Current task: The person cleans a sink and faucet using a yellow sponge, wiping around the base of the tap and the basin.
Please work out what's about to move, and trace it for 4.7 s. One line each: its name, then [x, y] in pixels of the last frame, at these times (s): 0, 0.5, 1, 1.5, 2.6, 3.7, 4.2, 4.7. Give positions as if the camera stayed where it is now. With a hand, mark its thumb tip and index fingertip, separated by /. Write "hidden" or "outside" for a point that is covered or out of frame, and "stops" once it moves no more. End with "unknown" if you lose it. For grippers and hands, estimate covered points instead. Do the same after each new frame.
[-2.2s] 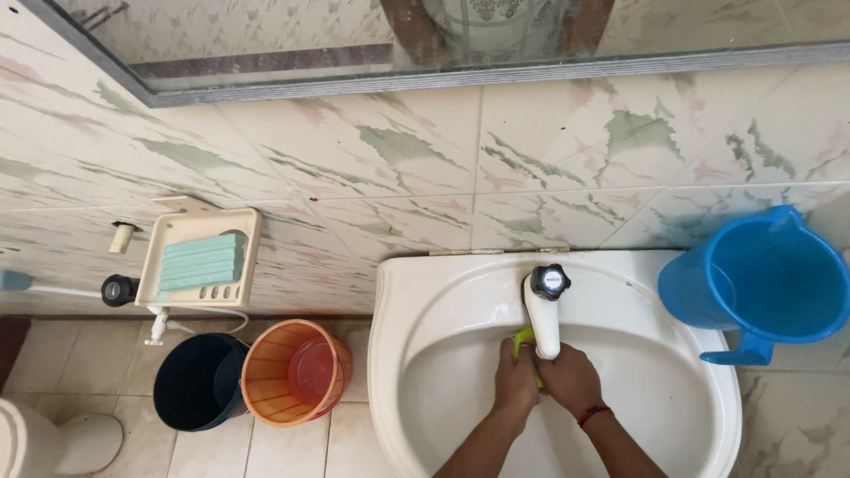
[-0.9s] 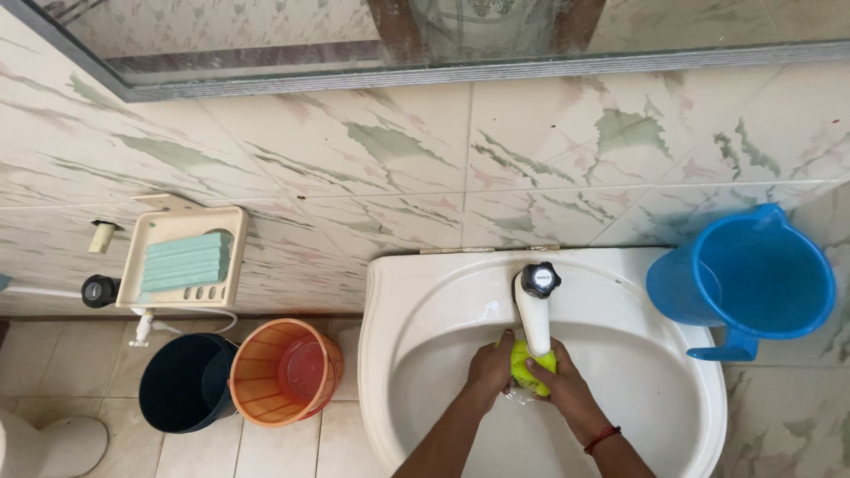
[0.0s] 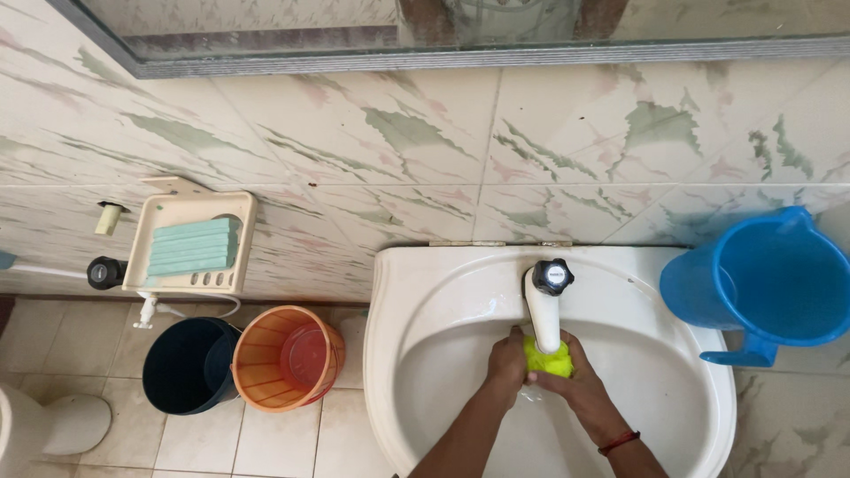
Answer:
yellow sponge: [549, 358] [522, 370] [556, 370] [634, 395] [703, 428] [750, 453] [587, 403] [488, 296]
black faucet knob: [554, 276] [554, 276] [554, 276] [552, 263] [562, 263] [560, 293] stops
left hand: [518, 327]/[532, 344] [519, 380]/[502, 369] [543, 308]/[512, 294] [546, 278]/[544, 253] [567, 270]/[544, 260] [529, 314]/[513, 276] [472, 442]/[467, 412] [450, 434]/[448, 410]
right hand: [535, 370]/[546, 333] [524, 338]/[515, 345] [563, 345]/[536, 338] [634, 399]/[601, 380] [687, 460]/[660, 430] [723, 465]/[694, 430] [574, 418]/[554, 391] [477, 328]/[495, 279]

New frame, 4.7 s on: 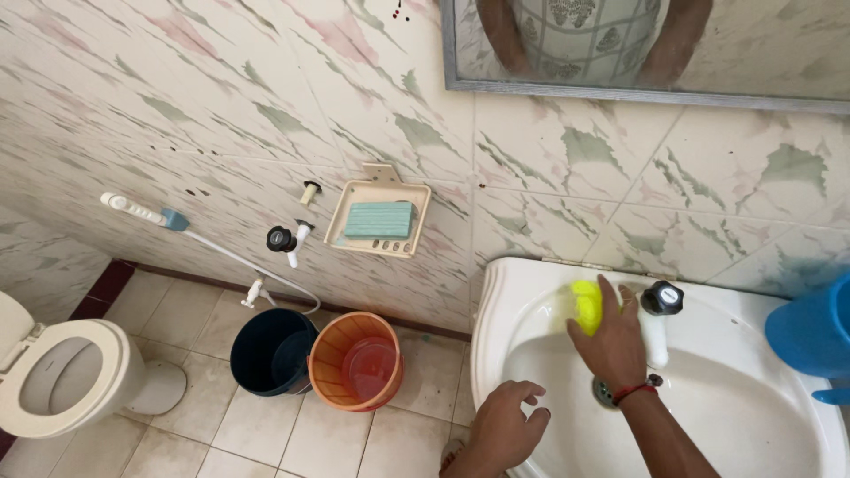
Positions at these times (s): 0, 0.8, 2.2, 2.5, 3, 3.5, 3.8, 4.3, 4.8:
yellow sponge: [586, 304] [549, 291] [496, 310] [519, 303] [540, 301] [575, 283] [582, 323] [553, 341] [541, 288]
left hand: [542, 414]/[538, 397] [537, 409]/[533, 391] [542, 417]/[546, 409] [536, 424]/[539, 411] [530, 420]/[526, 398] [550, 366]/[534, 319] [571, 345]/[567, 299] [535, 302]/[539, 300] [539, 316]/[536, 276]
right hand: [572, 331]/[593, 291] [559, 319]/[550, 289] [523, 317]/[504, 298] [546, 323]/[529, 297] [565, 327]/[569, 298] [570, 315]/[575, 288] [604, 304]/[602, 287] [645, 309]/[645, 275] [637, 310]/[640, 270]

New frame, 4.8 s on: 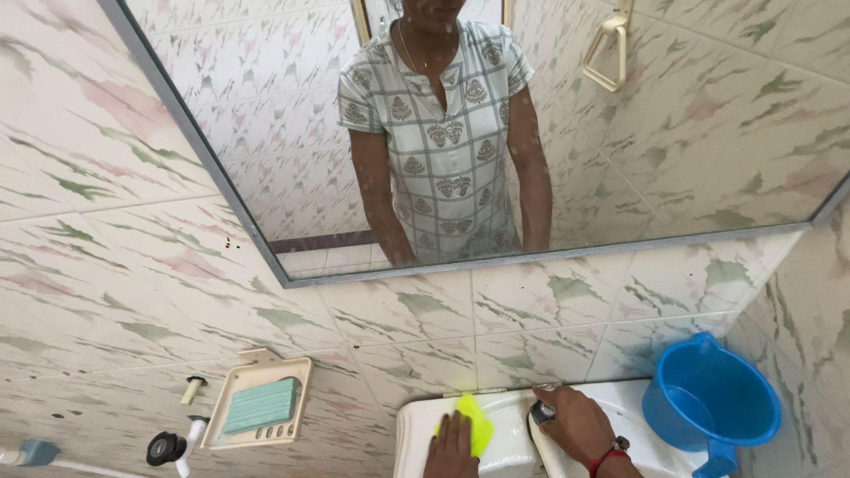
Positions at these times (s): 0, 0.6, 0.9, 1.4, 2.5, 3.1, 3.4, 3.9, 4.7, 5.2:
yellow sponge: [469, 424] [458, 430] [467, 432] [470, 436] [474, 460] [459, 444] [456, 426] [485, 428] [461, 441] [464, 444]
left hand: [475, 456]/[460, 413] [451, 454]/[450, 428] [452, 457]/[450, 429] [448, 455]/[446, 422] [448, 450]/[450, 446] [443, 441]/[447, 434] [437, 432]/[443, 418] [500, 445]/[491, 421] [465, 458]/[467, 435] [467, 460]/[468, 433]

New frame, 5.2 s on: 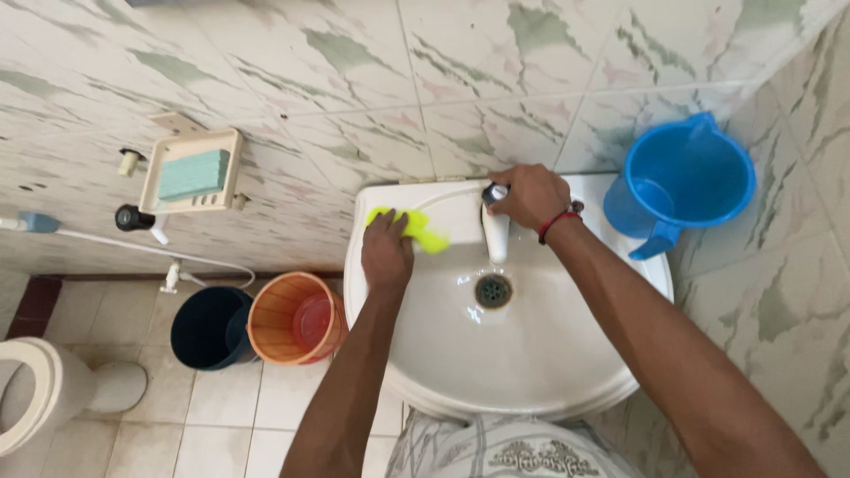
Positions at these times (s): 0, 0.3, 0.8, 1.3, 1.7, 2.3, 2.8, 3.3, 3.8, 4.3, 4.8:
yellow sponge: [413, 228] [434, 217] [438, 231] [392, 253] [379, 257] [379, 304] [376, 280] [390, 250] [403, 236] [405, 233] [465, 226]
left hand: [415, 242]/[418, 219] [438, 237]/[440, 213] [436, 252]/[442, 229] [382, 264]/[381, 237] [367, 274]/[370, 248] [372, 315]/[378, 290] [374, 298]/[379, 276] [380, 263]/[385, 234] [391, 244]/[395, 218] [396, 240]/[398, 210] [462, 242]/[475, 220]

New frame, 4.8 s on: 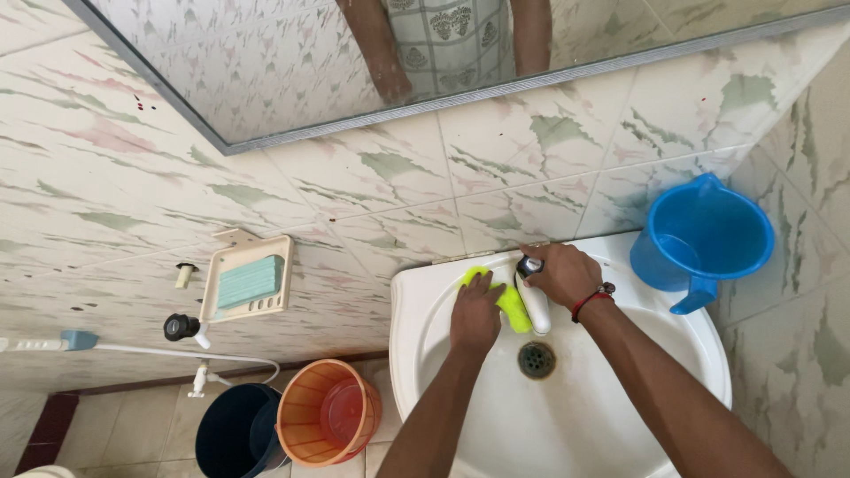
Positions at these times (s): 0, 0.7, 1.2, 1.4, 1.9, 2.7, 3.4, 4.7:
yellow sponge: [502, 297] [497, 298] [447, 288] [444, 297] [460, 340] [491, 289] [454, 285] [453, 313]
left hand: [501, 314]/[511, 291] [476, 302]/[484, 281] [434, 301]/[439, 278] [430, 311]/[434, 288] [451, 349]/[465, 329] [484, 304]/[495, 289] [454, 305]/[467, 284] [432, 323]/[439, 298]

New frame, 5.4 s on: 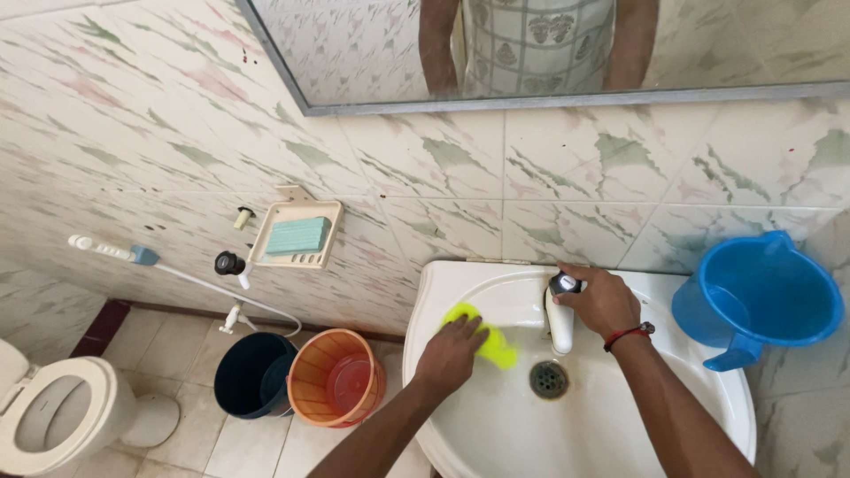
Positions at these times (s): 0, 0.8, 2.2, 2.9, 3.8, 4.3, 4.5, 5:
yellow sponge: [485, 337] [433, 327] [470, 441] [474, 473] outside outside outside [703, 455]
left hand: [465, 349]/[481, 328] [416, 348]/[415, 324] [441, 450]/[458, 428] outside/[462, 452] [495, 376]/[501, 357] [532, 328]/[539, 307] [544, 316]/[557, 279] [564, 293]/[561, 286]
right hand: [555, 305]/[561, 268] [554, 304]/[559, 266] [553, 311]/[555, 279] outside/[483, 454] outside outside outside [677, 472]/[696, 454]

